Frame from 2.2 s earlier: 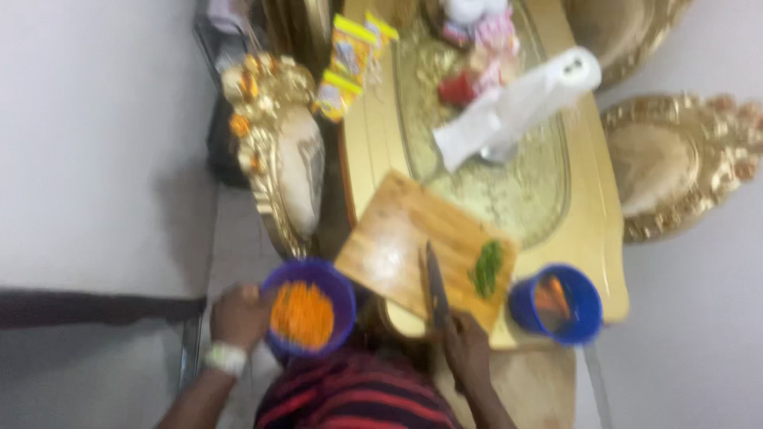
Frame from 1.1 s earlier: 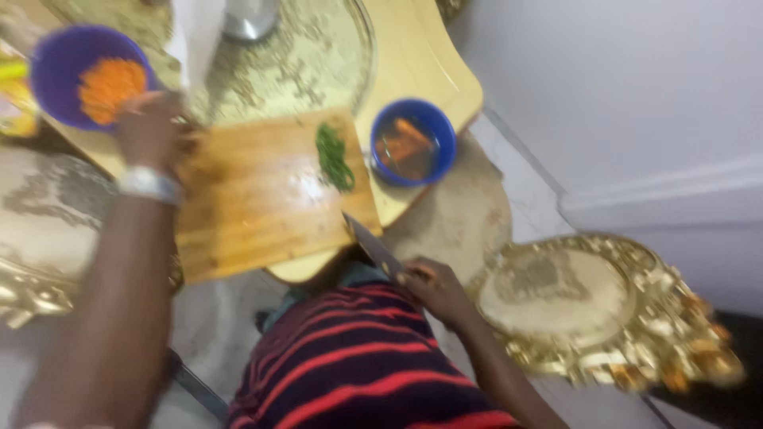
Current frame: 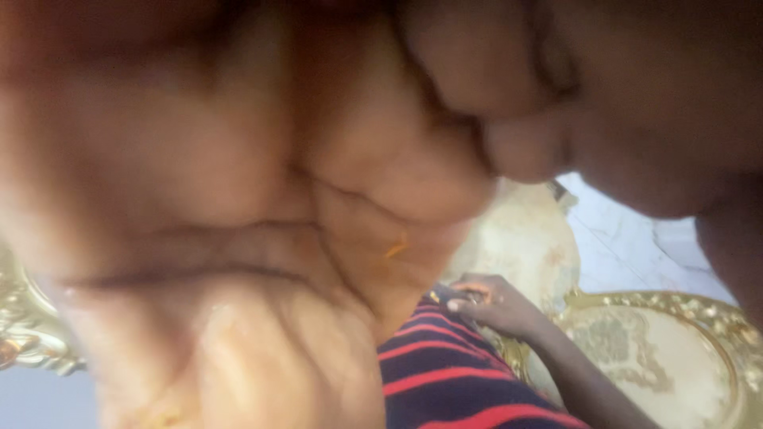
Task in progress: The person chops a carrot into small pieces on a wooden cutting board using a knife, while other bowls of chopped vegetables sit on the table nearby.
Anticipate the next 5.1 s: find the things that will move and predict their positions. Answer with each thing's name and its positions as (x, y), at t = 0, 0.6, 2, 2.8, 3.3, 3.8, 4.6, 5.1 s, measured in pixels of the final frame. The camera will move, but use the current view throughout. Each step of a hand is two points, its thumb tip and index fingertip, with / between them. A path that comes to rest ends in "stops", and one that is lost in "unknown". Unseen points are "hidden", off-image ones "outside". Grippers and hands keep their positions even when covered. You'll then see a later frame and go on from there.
kitchen knife: (444, 293) (424, 254) (489, 201) (448, 154) (428, 149) (427, 147) (417, 154) (423, 148)
whole carrot: hidden hidden (432, 171) (424, 173) (408, 174) (410, 175) (397, 165) (406, 164)
left hand: (428, 192)/(445, 115) (527, 142)/(551, 91) (435, 188)/(434, 175) (426, 185)/(433, 169) (415, 185)/(420, 163) (411, 187)/(415, 164) (398, 141)/(413, 143) (410, 137)/(423, 139)
right hand: (446, 311)/(442, 302) (450, 277)/(442, 269) (491, 219)/(492, 216) (428, 179)/(445, 173) (414, 169)/(434, 176) (417, 163)/(427, 166) (422, 179)/(419, 171) (428, 178)/(423, 175)

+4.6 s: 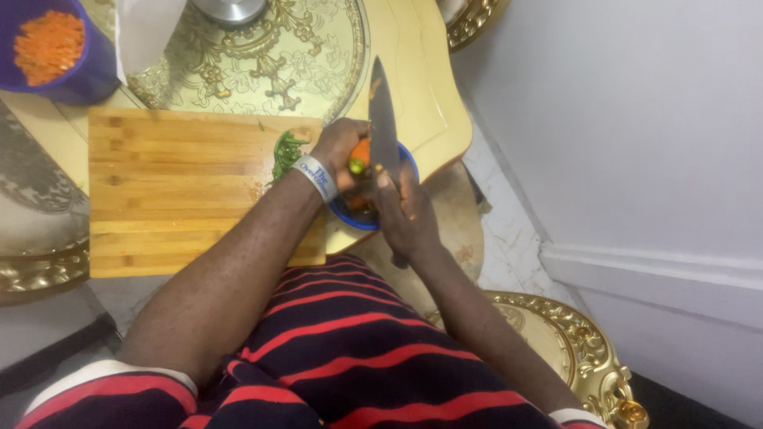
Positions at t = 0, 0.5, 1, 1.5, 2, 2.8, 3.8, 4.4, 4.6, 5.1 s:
kitchen knife: (385, 149) (392, 144) (384, 166) (386, 139) (396, 134) (358, 135) (351, 134) (355, 138) (361, 135) (364, 127)
whole carrot: (361, 154) (371, 155) (364, 154) (364, 127) (353, 154) (351, 154) (351, 144) (349, 147) (355, 154) (362, 139)
left hand: (369, 128)/(384, 135) (382, 128)/(395, 134) (373, 134)/(373, 135) (349, 102)/(355, 95) (354, 130)/(364, 115) (314, 91)/(369, 138) (346, 120)/(367, 127) (314, 100)/(366, 135) (321, 103)/(378, 139) (323, 84)/(385, 124)
right hand: (383, 177)/(382, 167) (390, 177)/(385, 173) (374, 196)/(374, 195) (366, 161)/(375, 156) (398, 164)/(396, 173) (365, 170)/(367, 154) (371, 166)/(368, 155) (367, 175)/(366, 160) (375, 164)/(373, 151) (377, 162)/(370, 154)

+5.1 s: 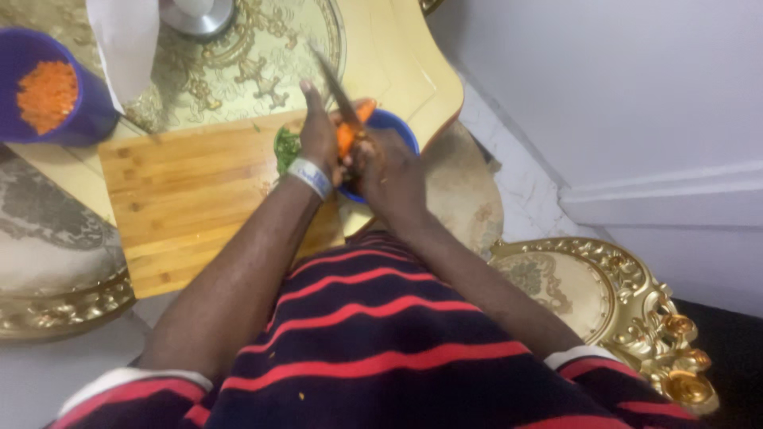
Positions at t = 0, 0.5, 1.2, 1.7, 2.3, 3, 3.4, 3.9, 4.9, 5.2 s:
kitchen knife: (349, 114) (346, 114) (355, 114) (334, 129) (378, 87) (369, 104) (367, 106) (346, 113) (345, 117) (364, 108)
left hand: (300, 82)/(372, 106) (349, 120)/(360, 122) (352, 115)/(367, 124) (345, 102)/(358, 105) (351, 113)/(368, 118) (348, 115)/(373, 120) (350, 111)/(365, 117) (348, 103)/(357, 116) (346, 117)/(362, 124) (356, 114)/(370, 117)
right hand: (370, 145)/(361, 140) (372, 152)/(367, 139) (370, 145)/(364, 131) (362, 158)/(358, 145) (392, 123)/(387, 110) (382, 141)/(374, 127) (378, 139)/(370, 126) (367, 153)/(364, 142) (366, 152)/(363, 140) (373, 141)/(370, 137)

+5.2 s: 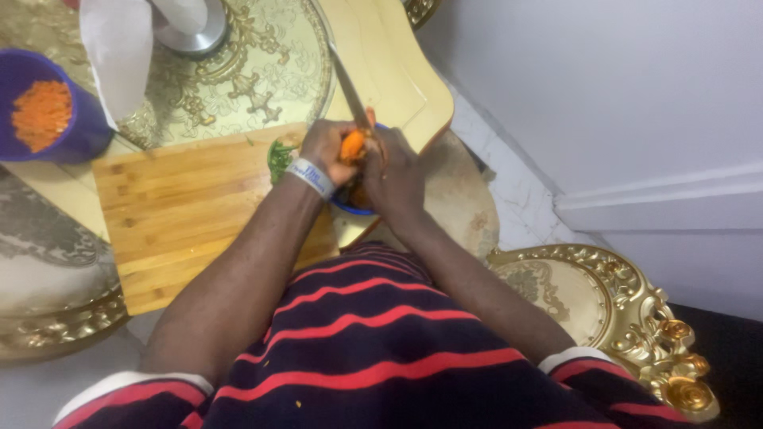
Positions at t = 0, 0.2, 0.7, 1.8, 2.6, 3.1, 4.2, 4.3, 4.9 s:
kitchen knife: (360, 116) (337, 127) (362, 113) (335, 132) (333, 139) (340, 130) (366, 108) (360, 109) (392, 125)
left hand: (352, 122)/(367, 125) (346, 113)/(357, 116) (355, 125)/(369, 124) (357, 112)/(359, 125) (351, 121)/(361, 126) (357, 112)/(365, 129) (359, 120)/(376, 122) (362, 112)/(378, 118) (346, 110)/(355, 103)
right hand: (369, 148)/(366, 143) (362, 158)/(361, 152) (369, 145)/(367, 133) (364, 164)/(360, 153) (360, 169)/(358, 157) (365, 166)/(364, 152) (377, 140)/(375, 131) (377, 143)/(372, 133) (369, 155)/(390, 141)

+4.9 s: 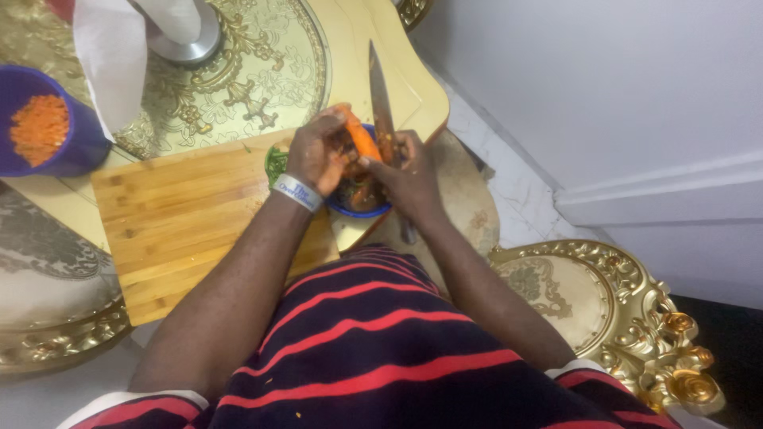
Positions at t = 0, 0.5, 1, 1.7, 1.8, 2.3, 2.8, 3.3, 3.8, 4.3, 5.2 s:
kitchen knife: (385, 129) (369, 121) (377, 123) (356, 140) (375, 135) (351, 139) (385, 129) (378, 132) (356, 115) (325, 145) (345, 131)
whole carrot: (361, 136) (351, 161) (355, 151) (344, 166) (348, 170) (338, 168) (351, 164) (351, 139) stops
left hand: (340, 114)/(348, 107) (342, 142)/(364, 137) (352, 165)/(356, 146) (342, 169)/(355, 169) (337, 176)/(349, 168) (336, 181)/(343, 158) (336, 183)/(341, 156) (342, 131)/(353, 138) (337, 125)/(357, 124) (329, 131)/(355, 121) (333, 135)/(357, 127)
right hand: (363, 159)/(384, 144) (381, 149)/(381, 127) (383, 147)/(388, 147) (368, 158)/(375, 159) (379, 154)/(385, 156) (371, 165)/(380, 168) (385, 143)/(394, 149) (367, 145)/(369, 148) (367, 146)/(367, 119) (355, 172)/(353, 151) (359, 166)/(366, 158)

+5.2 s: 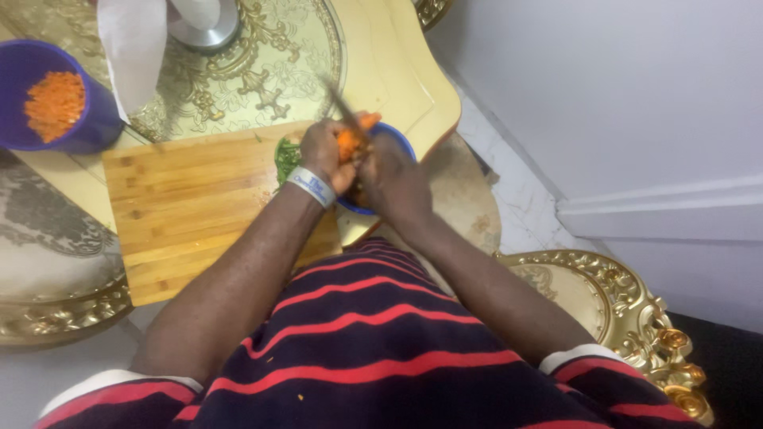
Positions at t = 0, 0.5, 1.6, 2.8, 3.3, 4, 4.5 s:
kitchen knife: (353, 123) (367, 131) (347, 131) (329, 146) (343, 135) (340, 136) (381, 121)
whole carrot: (355, 135) (354, 137) (360, 132) (344, 142) (352, 153) (355, 141) (358, 145)
left hand: (340, 127)/(364, 120) (342, 123)/(373, 117) (302, 83)/(364, 105) (276, 96)/(318, 102) (295, 99)/(346, 102) (292, 90)/(371, 125) (312, 86)/(365, 125)
right hand: (365, 159)/(372, 152) (371, 155)/(377, 148) (364, 160)/(367, 139) (344, 172)/(348, 156) (359, 164)/(357, 146) (351, 166)/(356, 159) (385, 142)/(384, 137)

